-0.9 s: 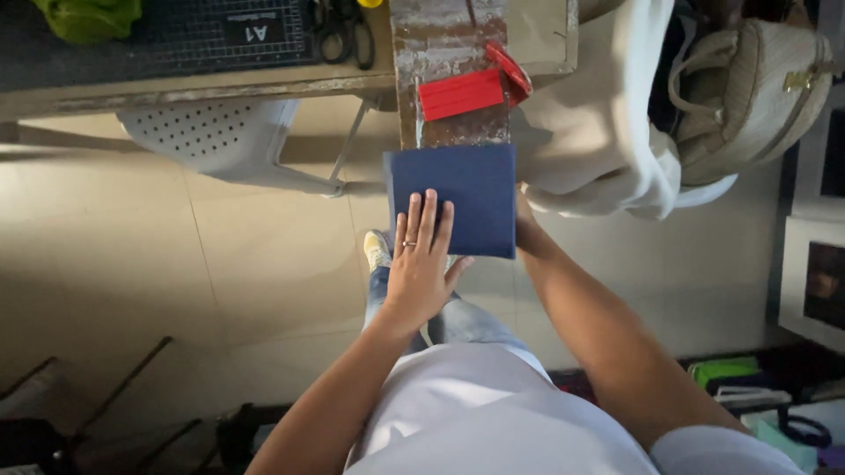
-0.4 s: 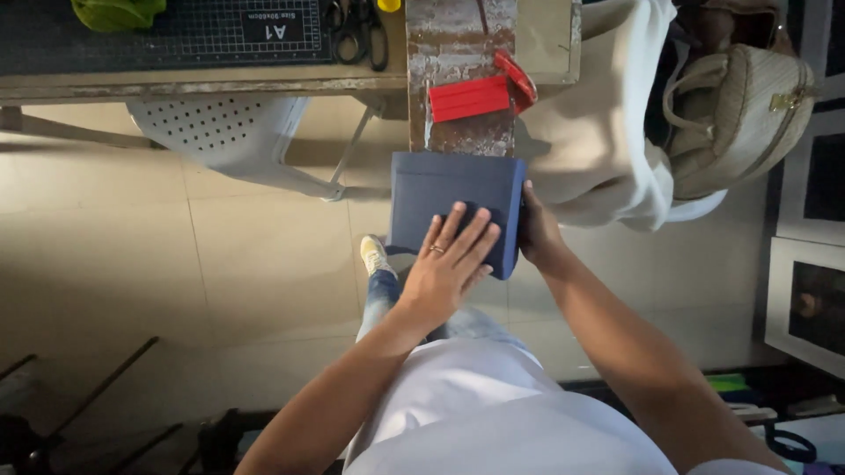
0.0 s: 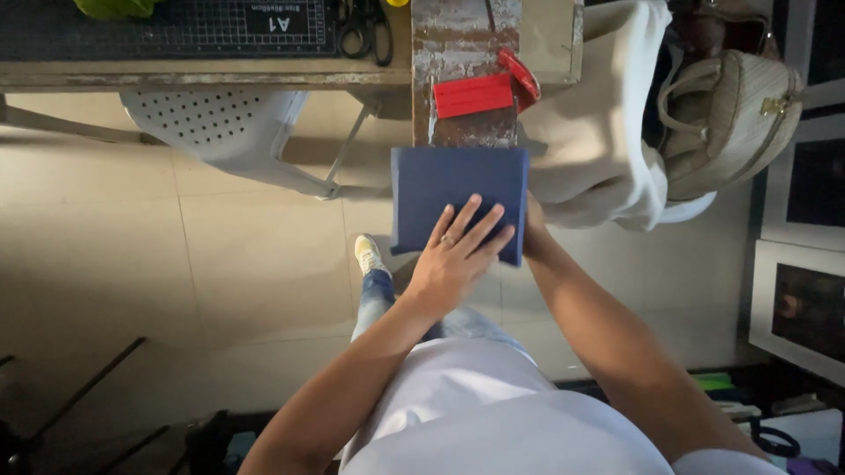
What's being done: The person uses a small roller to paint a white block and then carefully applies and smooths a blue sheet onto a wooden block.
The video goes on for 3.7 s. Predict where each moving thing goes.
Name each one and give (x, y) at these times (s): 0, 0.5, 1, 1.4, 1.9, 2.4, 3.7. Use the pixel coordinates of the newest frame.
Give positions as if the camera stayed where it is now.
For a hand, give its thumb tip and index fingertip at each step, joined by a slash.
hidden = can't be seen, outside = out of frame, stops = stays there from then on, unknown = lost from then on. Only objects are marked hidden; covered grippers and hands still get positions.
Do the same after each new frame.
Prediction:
flat red rectangular squeegee: (473, 95) (466, 98) (516, 219) (521, 218) (522, 236) (480, 112) (486, 98)
left hand: (495, 253)/(515, 229) (472, 234)/(505, 221) (496, 245)/(495, 215) (495, 244)/(493, 216) (497, 245)/(494, 218) (485, 246)/(489, 223) (459, 258)/(444, 210)
right hand: (536, 178)/(527, 185) (468, 112)/(462, 73) (526, 227)/(529, 215) (531, 227)/(526, 218) (530, 243)/(525, 233) (483, 118)/(474, 94) (534, 192)/(539, 184)

